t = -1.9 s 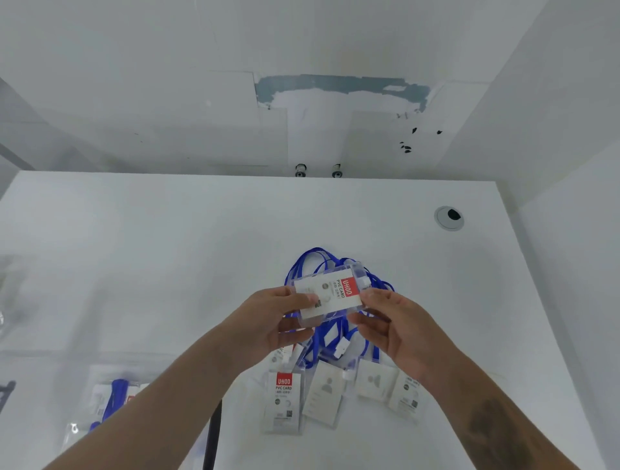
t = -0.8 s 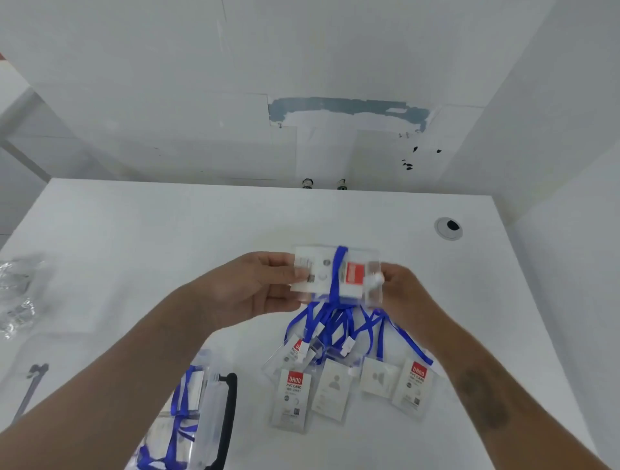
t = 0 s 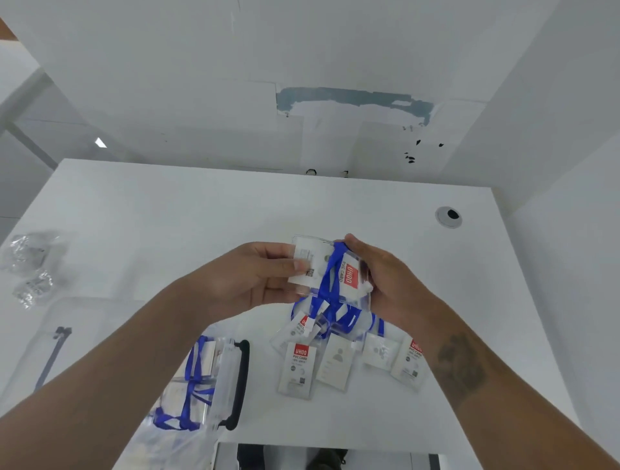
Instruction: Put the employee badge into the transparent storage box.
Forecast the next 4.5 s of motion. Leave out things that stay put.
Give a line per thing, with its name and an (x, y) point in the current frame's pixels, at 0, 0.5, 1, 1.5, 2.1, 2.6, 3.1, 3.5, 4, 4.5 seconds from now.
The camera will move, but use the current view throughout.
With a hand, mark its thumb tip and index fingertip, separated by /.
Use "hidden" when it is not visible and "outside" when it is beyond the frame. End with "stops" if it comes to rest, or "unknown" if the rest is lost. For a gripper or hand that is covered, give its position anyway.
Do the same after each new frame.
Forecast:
red-label badge with blue lanyard: (329, 268) (307, 267) (206, 317) (129, 369) (147, 360) (147, 357) stops
red-label badge with blue lanyard: (297, 368) (297, 368) (297, 368) (297, 368) (297, 368) (297, 368) (297, 368) (306, 351) (325, 307) (356, 208)
left hand: (306, 267)/(318, 264) (286, 269)/(283, 264) (179, 321)/(184, 310) (97, 362)/(104, 362) (134, 365)/(119, 347) (162, 316)/(172, 305) (312, 304)/(308, 285) (305, 340)/(292, 333) (317, 319)/(309, 305) (345, 205)/(344, 201)
right hand: (343, 240)/(327, 251) (327, 290)/(321, 293) (214, 301)/(221, 284) (146, 351)/(150, 343) (172, 347)/(163, 353) (196, 311)/(197, 306) (327, 314)/(311, 312) (318, 322)/(302, 318) (346, 283)/(340, 276) (381, 242)/(360, 249)

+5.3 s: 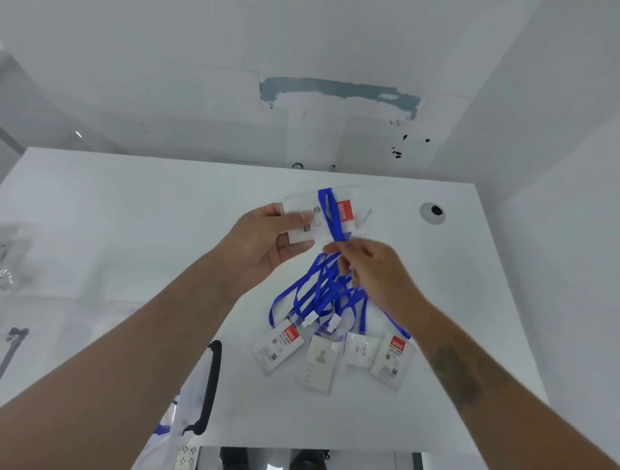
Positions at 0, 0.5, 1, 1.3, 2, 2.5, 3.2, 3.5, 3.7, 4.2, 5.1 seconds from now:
red-label badge with blue lanyard: (323, 215) (329, 255) (266, 256) (197, 282) (135, 401) (132, 412) (149, 406) stops
red-label badge with blue lanyard: (280, 345) (280, 345) (280, 345) (280, 345) (280, 345) (280, 345) (280, 345) (280, 345) (295, 334) (297, 324) (334, 228)
left hand: (313, 218)/(311, 211) (313, 251)/(317, 237) (257, 250)/(251, 242) (184, 279)/(188, 265) (105, 385)/(106, 382) (122, 378)/(104, 375) (254, 283)/(259, 283) (294, 318)/(289, 309) (289, 336)/(281, 324) (283, 328)/(277, 317) (318, 222)/(326, 216)
right hand: (340, 247)/(326, 259) (344, 221)/(336, 223) (277, 243)/(284, 240) (209, 255)/(217, 243) (151, 367)/(151, 367) (162, 371)/(144, 379) (290, 276)/(286, 273) (311, 314)/(301, 305) (301, 338)/(287, 318) (307, 313)/(304, 299) (327, 250)/(325, 260)

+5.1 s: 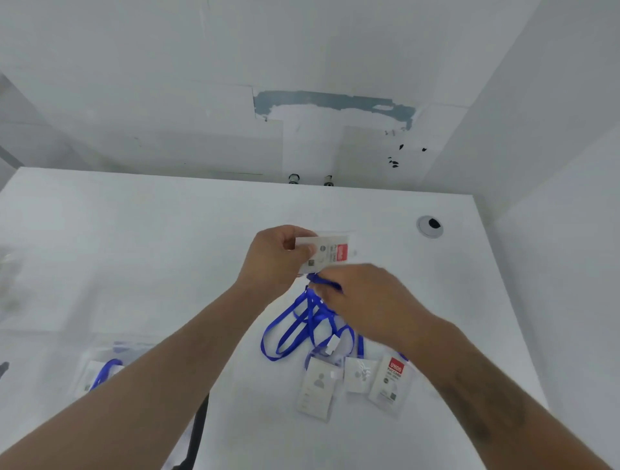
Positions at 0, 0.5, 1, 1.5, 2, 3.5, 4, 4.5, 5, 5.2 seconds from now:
red-label badge with blue lanyard: (325, 253) (309, 232) (311, 294) (190, 323) (64, 414) (75, 442) stops
portrait-icon badge with blue lanyard: (359, 375) (359, 375) (359, 375) (359, 375) (359, 375) (359, 375) (358, 375) (356, 320) (327, 272) (309, 273)
left hand: (309, 246)/(316, 240) (290, 235)/(295, 223) (289, 279)/(298, 271) (186, 305)/(194, 297) (36, 396)/(58, 383) (317, 364)/(321, 355) (344, 369)/(344, 356) (344, 329)/(340, 330) (311, 266)/(317, 271) (292, 260)/(295, 264)
right hand: (318, 278)/(316, 287) (323, 271)/(308, 283) (327, 238)/(320, 235) (202, 323)/(212, 319) (83, 385)/(77, 378) (359, 373)/(359, 354) (357, 375)/(354, 343) (365, 326)/(367, 326) (318, 312)/(316, 307) (297, 316)/(302, 330)

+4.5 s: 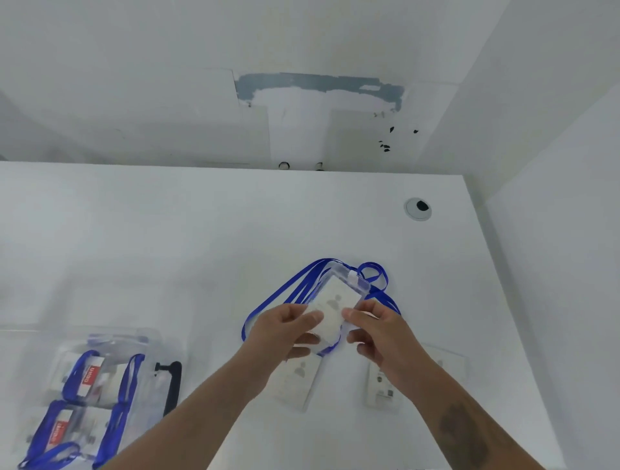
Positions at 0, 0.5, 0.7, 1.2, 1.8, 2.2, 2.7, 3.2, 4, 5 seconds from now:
portrait-icon badge with blue lanyard: (334, 305) (298, 256) (276, 256) (235, 259) (147, 324) (29, 346) (65, 394) (91, 388) (117, 382) (117, 382)
left hand: (320, 314)/(317, 316) (277, 248)/(286, 255) (260, 243)/(264, 248) (219, 252)/(225, 258) (116, 315)/(137, 313) (38, 331)/(41, 340) (57, 385)/(68, 380) (89, 368)/(92, 348) (335, 351)/(337, 338) (387, 349)/(376, 328)
right hand: (342, 311)/(345, 311) (290, 297)/(289, 293) (262, 302)/(270, 316) (249, 305)/(242, 322) (182, 267)/(175, 269) outside/(32, 387) (83, 371)/(81, 367) (112, 386)/(109, 373) (386, 363)/(385, 346) (397, 344)/(400, 323)

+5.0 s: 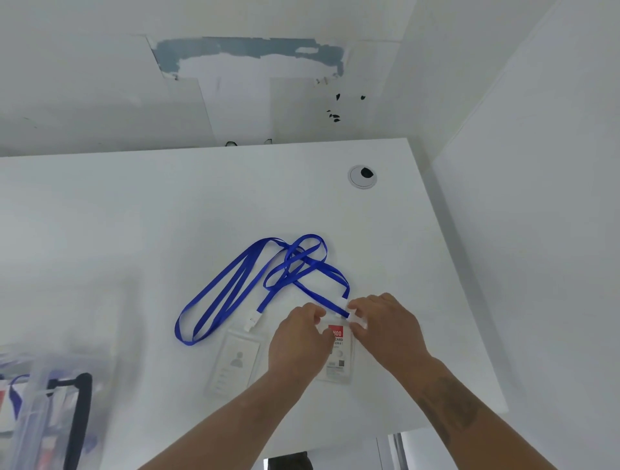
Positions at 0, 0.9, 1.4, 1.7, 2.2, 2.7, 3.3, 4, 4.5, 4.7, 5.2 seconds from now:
portrait-icon badge with blue lanyard: hidden (304, 289) (223, 226) (217, 279) (130, 253) (39, 274) outside outside outside outside outside
left hand: (332, 324)/(321, 304) (289, 289)/(296, 279) (202, 224)/(212, 207) (191, 266)/(209, 255) (108, 243)/(113, 229) outside/(3, 262) outside outside outside outside (49, 326)/(68, 317)
right hand: (342, 318)/(346, 295) (338, 254)/(327, 263) (209, 287)/(219, 314) (231, 223)/(221, 230) (140, 299)/(137, 314) (67, 320)/(42, 342) outside outside outside outside (119, 320)/(118, 313)

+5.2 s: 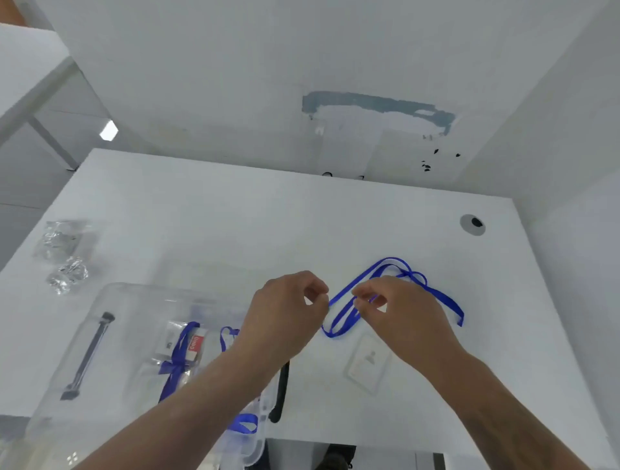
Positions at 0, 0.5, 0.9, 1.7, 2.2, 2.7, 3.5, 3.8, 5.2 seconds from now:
portrait-icon badge with blue lanyard: (368, 362) (368, 362) (377, 350) (397, 236) (414, 206) (415, 235) (364, 225) (344, 217) (323, 206)
red-label badge with blue lanyard: (454, 371) (454, 371) (454, 371) (454, 371) (454, 371) (454, 371) (454, 371) (454, 371) (344, 346)
left hand: (321, 291)/(326, 288) (375, 342)/(369, 328) (385, 342)/(364, 319) (382, 233)/(387, 220) (393, 206)/(401, 191) (400, 223)/(406, 210) (344, 215)/(348, 202) (318, 207)/(328, 197) (324, 204)/(315, 186)
right hand: (357, 298)/(350, 294) (392, 328)/(378, 308) (393, 324)/(385, 316) (447, 241)/(445, 227) (401, 245)/(391, 259) (421, 233)/(425, 231) (375, 247)/(378, 258) (349, 268)/(336, 274) (342, 348)/(343, 323)

